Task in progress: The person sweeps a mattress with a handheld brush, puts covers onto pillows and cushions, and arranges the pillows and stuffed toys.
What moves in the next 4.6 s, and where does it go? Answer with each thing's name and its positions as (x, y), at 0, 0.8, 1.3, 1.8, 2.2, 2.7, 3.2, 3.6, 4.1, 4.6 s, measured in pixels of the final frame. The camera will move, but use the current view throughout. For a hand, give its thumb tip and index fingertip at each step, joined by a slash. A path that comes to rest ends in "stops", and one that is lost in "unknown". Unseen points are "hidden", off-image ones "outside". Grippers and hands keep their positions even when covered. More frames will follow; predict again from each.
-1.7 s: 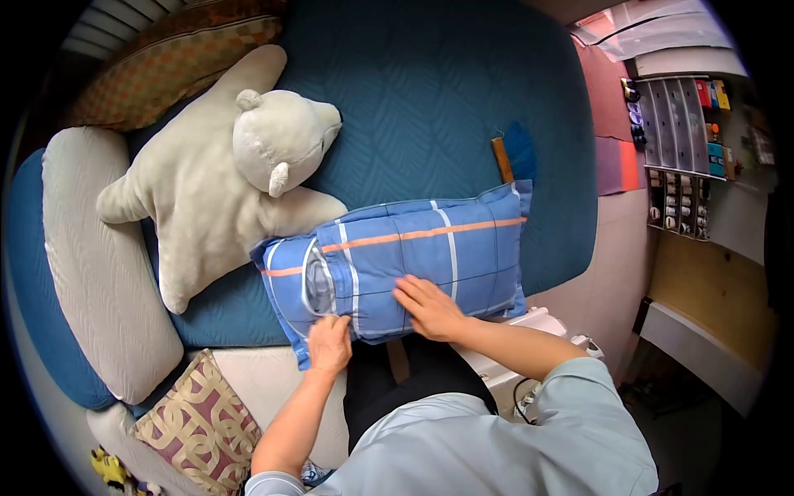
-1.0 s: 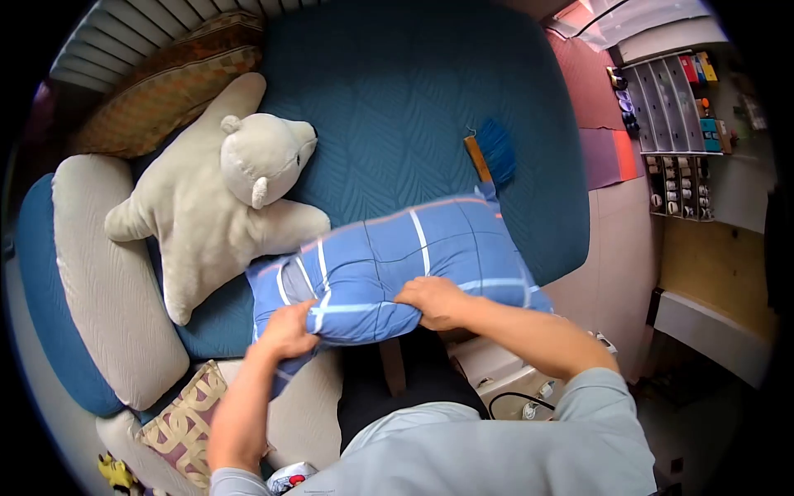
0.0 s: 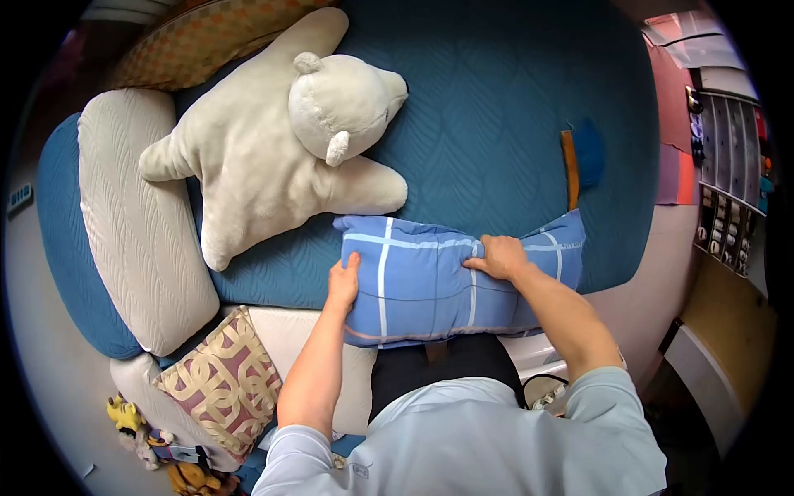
blue plaid pillow: (453, 281) (462, 264) (638, 85) (576, 14) (575, 1) outside outside outside outside outside
white plush polar bear: (273, 143) (273, 143) (273, 143) (318, 126) (309, 132) (309, 132) (309, 132) (309, 132) (309, 132) (271, 130)
left hand: (354, 254)/(356, 260) (358, 274)/(347, 271) outside outside outside outside outside outside (394, 8)/outside (360, 110)/(317, 72)
right hand: (465, 264)/(487, 247) (549, 262)/(554, 260) (698, 142)/(680, 152) (633, 84)/(649, 95) (625, 53)/(640, 68) (618, 48)/(630, 64) outside outside outside (373, 123)/(379, 72)

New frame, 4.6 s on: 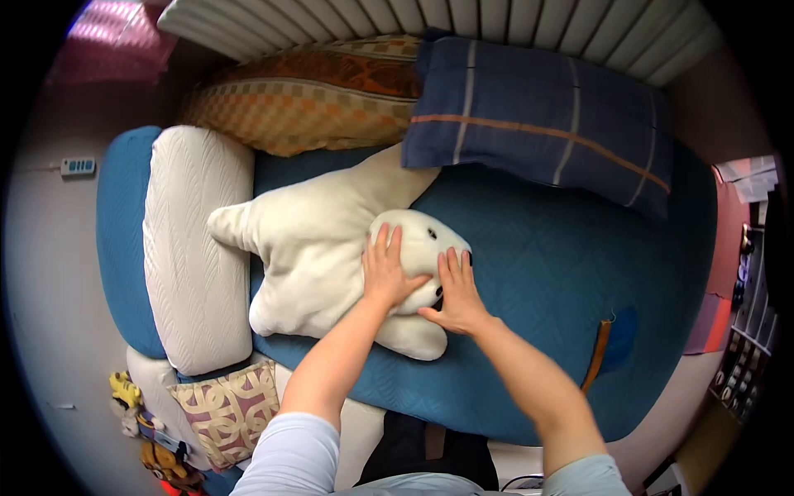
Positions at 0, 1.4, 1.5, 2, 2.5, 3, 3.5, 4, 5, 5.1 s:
white plush polar bear: (341, 254) (351, 307) (349, 282) (367, 238) (352, 256) (356, 264) (357, 266) (339, 269) stops
blue-bristled wooden hand brush: (605, 347) (605, 347) (605, 347) (605, 347) (605, 347) (605, 347) (604, 344) (549, 329) (355, 390) (334, 389)
mauve and beige patterned cushion: (230, 412) (230, 412) (230, 412) (230, 412) (230, 412) (230, 412) (230, 412) (230, 412) (214, 443) (210, 444)
left hand: (426, 278)/(397, 229) (252, 328)/(259, 312) (253, 312)/(258, 297) (312, 296)/(289, 279) (274, 282)/(262, 270) (396, 324)/(368, 281) (430, 316)/(419, 267) (428, 348)/(423, 306) (229, 447)/(211, 444) (212, 446)/(193, 446)
right hand: (433, 298)/(454, 246) (483, 493)/(498, 451) (497, 421)/(504, 365) (454, 324)/(480, 289) (369, 364)/(387, 326) (499, 382)/(506, 369) (577, 383)/(588, 382) (516, 377)/(528, 370) (358, 439)/(365, 439) (342, 439)/(349, 441)

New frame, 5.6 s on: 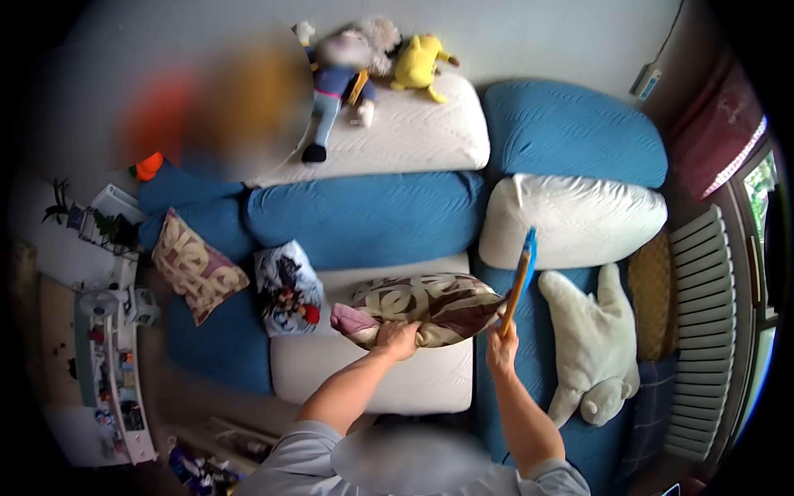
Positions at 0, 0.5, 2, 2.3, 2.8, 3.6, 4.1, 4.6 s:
blue-bristled wooden hand brush: (521, 275) (382, 306) (377, 291) (422, 363) (567, 477) outside (601, 474) (608, 441)
mauve and beige patterned cushion: (419, 310) (374, 332) (343, 328) (388, 380) (510, 472) outside (579, 481) (579, 481)
anime print cushion: (289, 289) (289, 289) (261, 310) (302, 356) (415, 422) (582, 461) (577, 434) (572, 423)
left hand: (415, 336)/(417, 323) (398, 361)/(393, 341) (262, 291)/(263, 284) (305, 333)/(307, 326) (435, 433)/(437, 425) (640, 440)/(640, 428) (558, 453)/(575, 435) (479, 449)/(476, 439)
right hand: (493, 330)/(498, 317) (417, 354)/(407, 334) (388, 356)/(398, 347) (410, 409)/(422, 402) (516, 495)/(523, 490) outside (571, 487)/(568, 488) (572, 458)/(578, 455)

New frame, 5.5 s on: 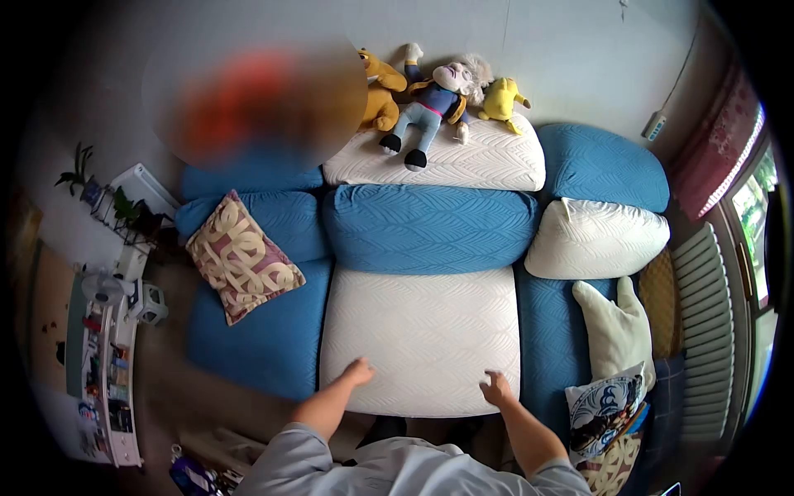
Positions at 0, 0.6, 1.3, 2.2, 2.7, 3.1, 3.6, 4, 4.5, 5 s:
long sofa cushion with blue quilted cover: (431, 228) (431, 228) (432, 235) (419, 299) (427, 353) (427, 352) (422, 351) (414, 353) (418, 360) (422, 367)
left hand: (376, 370)/(367, 361) (367, 233)/(355, 200) (386, 220)/(376, 191) (333, 296)/(332, 285) (353, 392)/(344, 371) (357, 381)/(357, 369) (325, 361)/(310, 355) (344, 353)/(330, 352) (348, 321)/(341, 313) (345, 303)/(332, 311)
right hand: (482, 383)/(488, 371) (470, 235)/(477, 214) (473, 217)/(473, 191) (482, 296)/(482, 290) (475, 391)/(476, 376) (498, 386)/(503, 373) (524, 357)/(542, 354) (509, 337)/(517, 346) (476, 327)/(480, 316) (478, 306)/(477, 304)

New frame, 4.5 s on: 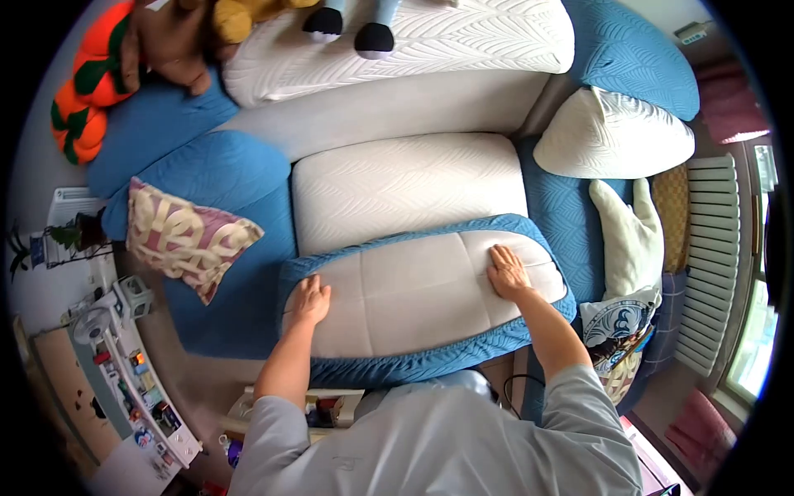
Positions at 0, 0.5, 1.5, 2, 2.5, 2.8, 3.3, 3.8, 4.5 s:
long sofa cushion with blue quilted cover: (422, 300) (427, 296) (419, 315) (418, 271) (411, 275) (406, 275) (408, 266) (412, 273) (420, 270)
left hand: (328, 286)/(316, 273) (318, 254)/(305, 264) (287, 288)/(282, 292) (279, 276)/(274, 284) (293, 307)/(287, 297) (297, 317)/(285, 305) (335, 352)/(314, 346) (382, 357)/(374, 348) (386, 310)/(379, 315)
right hand: (492, 268)/(494, 249) (490, 232)/(487, 227) (536, 248)/(532, 246) (538, 217)/(537, 210) (519, 223)/(525, 215) (460, 254)/(471, 225) (417, 229)/(431, 199) (421, 248)/(437, 214) (430, 299)/(435, 266)

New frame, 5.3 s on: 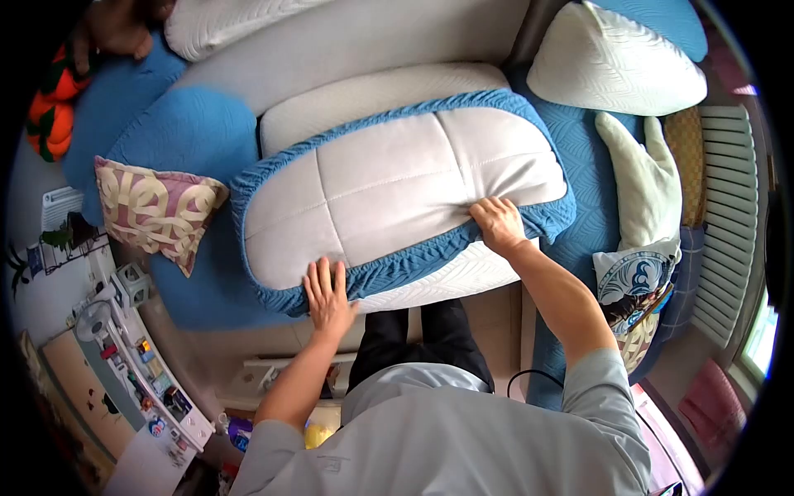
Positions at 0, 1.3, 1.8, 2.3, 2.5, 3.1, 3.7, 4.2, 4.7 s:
long sofa cushion with blue quilted cover: (399, 198) (430, 240) (453, 270) (464, 304) (446, 298) (522, 297) (485, 271) (454, 256) (393, 290)
left hand: (356, 301)/(338, 262) (319, 282)/(292, 249) (302, 295)/(284, 255) (328, 299)/(322, 286) (359, 290)/(347, 272) (564, 251)/(553, 250) (542, 263)/(524, 254) (520, 287)/(503, 255) (420, 258)/(402, 240)
right hand: (481, 218)/(473, 211) (372, 284)/(367, 234) (594, 210)/(595, 208) (613, 259)/(598, 256) (582, 264)/(572, 250) (581, 270)/(574, 255) (556, 234)/(549, 223) (519, 183)/(516, 187) (467, 232)/(467, 221)

